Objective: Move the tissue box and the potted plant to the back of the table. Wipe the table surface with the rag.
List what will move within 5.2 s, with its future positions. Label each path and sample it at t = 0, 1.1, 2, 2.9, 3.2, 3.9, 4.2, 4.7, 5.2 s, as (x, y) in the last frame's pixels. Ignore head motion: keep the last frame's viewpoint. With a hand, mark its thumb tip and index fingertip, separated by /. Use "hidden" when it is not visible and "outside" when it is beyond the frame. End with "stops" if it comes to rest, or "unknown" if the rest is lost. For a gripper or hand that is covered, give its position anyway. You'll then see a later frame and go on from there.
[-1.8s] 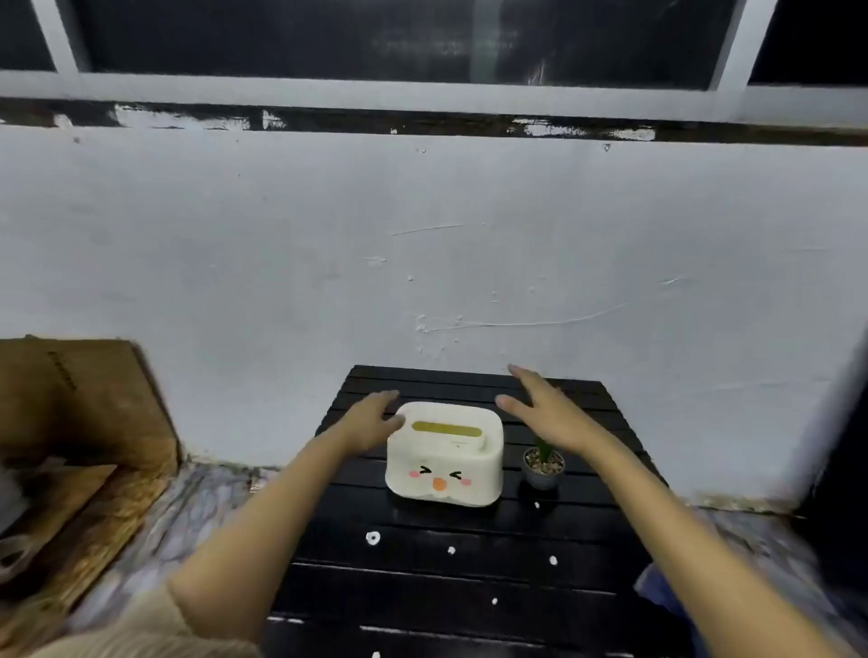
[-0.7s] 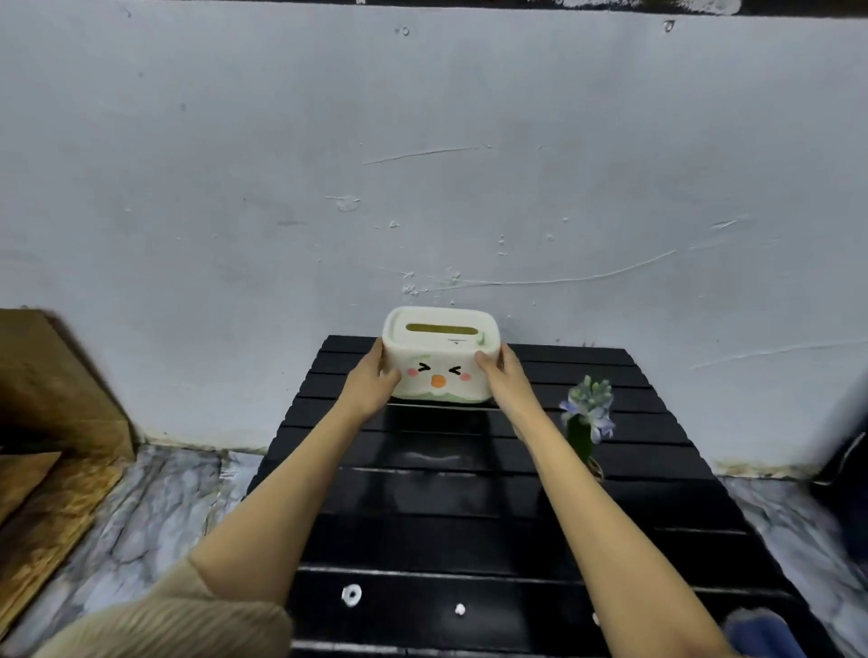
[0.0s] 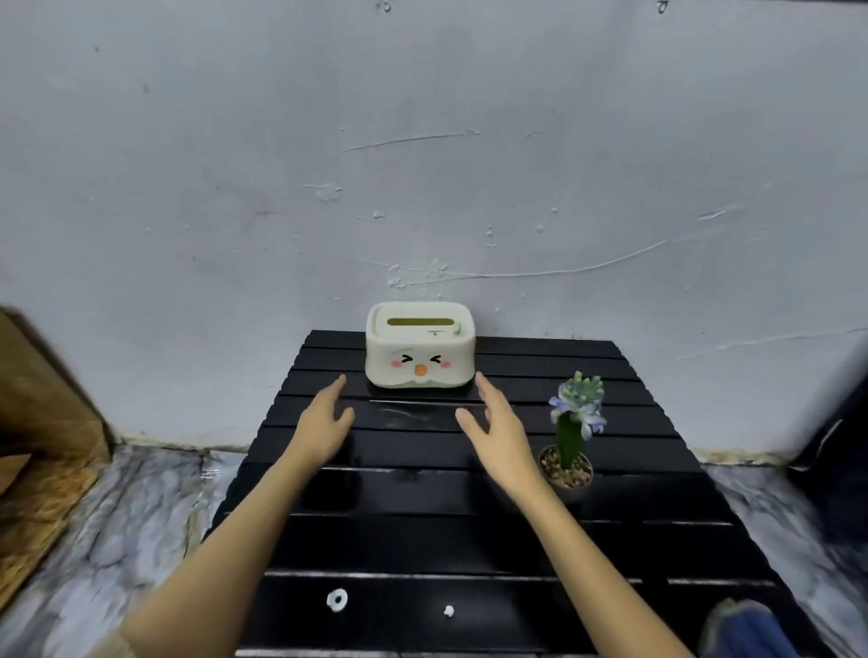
small potted flower: (570, 445) (562, 433) (507, 338) stops
blue rag: (749, 634) (749, 634) hidden (735, 633) (655, 581) (516, 589) (416, 604) outside (358, 553)
left hand: (351, 409)/(345, 374) (340, 484)/(347, 446) (344, 476)/(349, 443) outside/(219, 625) outside/(217, 630) outside/(216, 627) stops
right hand: (457, 410)/(475, 370) (539, 480)/(566, 439) (500, 376)/(532, 348) outside/(774, 643) (668, 606)/(681, 577) (524, 578)/(515, 593) (435, 603)/(425, 594) outside (376, 543)/(368, 535)

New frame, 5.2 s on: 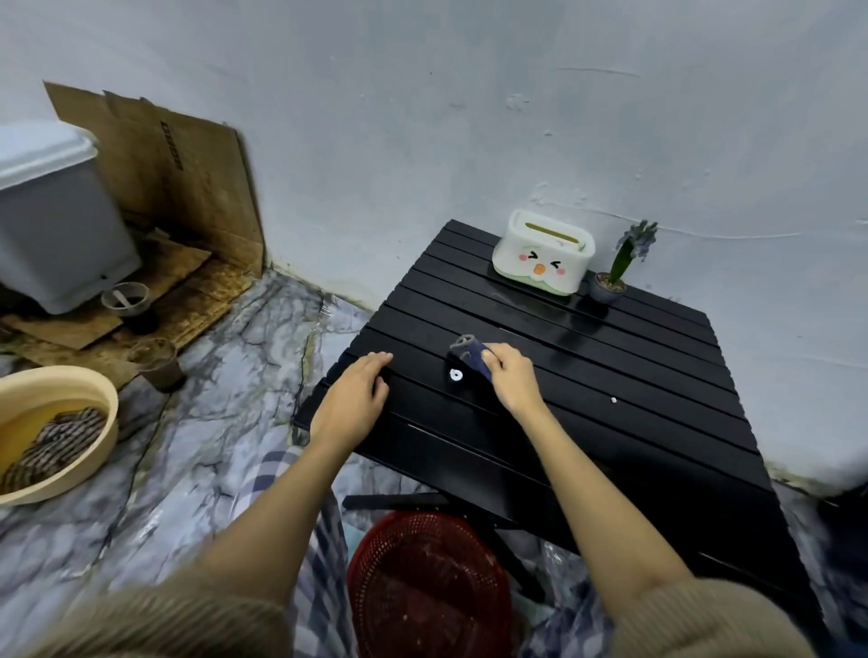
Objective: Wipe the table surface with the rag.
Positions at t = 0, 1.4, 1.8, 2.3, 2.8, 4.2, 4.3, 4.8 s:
blue rag: (472, 355) (601, 381) (568, 442) (538, 466) (469, 536) (459, 436) (508, 462) (410, 391)
left hand: (378, 376)/(388, 349) (379, 375)/(388, 349) (379, 375)/(388, 350) (378, 377)/(388, 352) (378, 376)/(388, 352) (377, 376)/(390, 352) (378, 377)/(390, 352) (381, 353)/(388, 327)
right hand: (490, 350)/(481, 348) (619, 382)/(610, 383) (571, 429)/(570, 455) (549, 452)/(531, 455) (474, 519)/(458, 516) (467, 446)/(467, 416) (522, 476)/(519, 444) (420, 397)/(425, 370)

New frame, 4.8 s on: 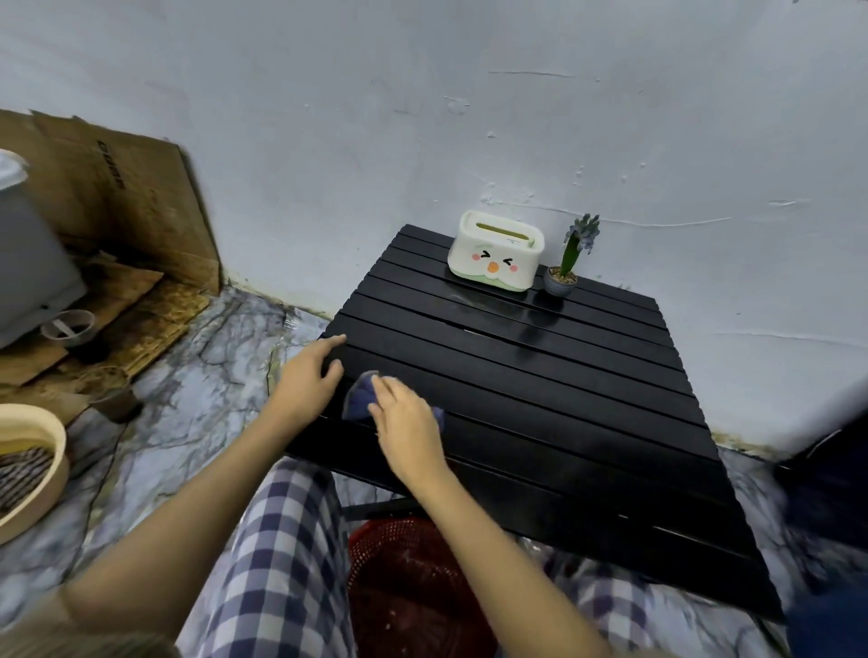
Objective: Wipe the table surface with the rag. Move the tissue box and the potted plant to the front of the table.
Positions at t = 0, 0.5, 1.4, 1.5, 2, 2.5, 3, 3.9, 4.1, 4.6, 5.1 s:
blue rag: (369, 399) (481, 348) (500, 389) (417, 406) (622, 402) (538, 373) (381, 317) (592, 506) (715, 517) (719, 522) (722, 528)
left hand: (336, 363)/(342, 336) (312, 339)/(320, 318) (385, 363)/(392, 341) (383, 360)/(390, 338) (387, 359)/(397, 335) (388, 356)/(396, 332) (386, 350)/(388, 317) (384, 356)/(390, 335) (385, 358)/(392, 335) (415, 278)/(426, 258) (457, 259)/(456, 235)
right hand: (379, 404)/(383, 376) (484, 348)/(491, 332) (514, 403)/(516, 384) (434, 410)/(433, 390) (625, 410)/(635, 394) (548, 379)/(548, 357) (394, 319)/(393, 302) (610, 526)/(614, 489) (728, 543)/(738, 514) (586, 340)/(606, 312) (538, 255)/(538, 243)

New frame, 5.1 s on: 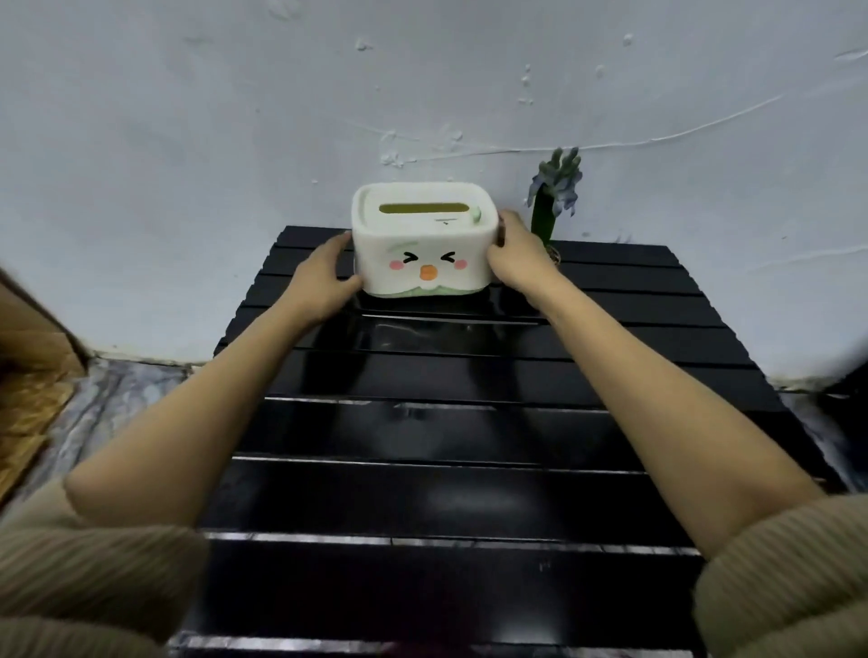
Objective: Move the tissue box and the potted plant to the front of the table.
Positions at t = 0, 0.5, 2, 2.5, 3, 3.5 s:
white tissue box with cartoon face: (425, 240) (454, 310) (426, 433) stops
small potted flower: (544, 221) (544, 221) (540, 227) (617, 310) (646, 419) (690, 443)
left hand: (362, 277)/(354, 234) (376, 361)/(373, 279) (257, 479)/(246, 415) (254, 486)/(258, 430) (227, 502)/(250, 450) (297, 574)/(280, 480)
right hand: (492, 239)/(486, 216) (563, 343)/(563, 270) (502, 275)/(546, 245) (563, 363)/(607, 318) (596, 497)/(647, 413) (584, 505)/(593, 421)

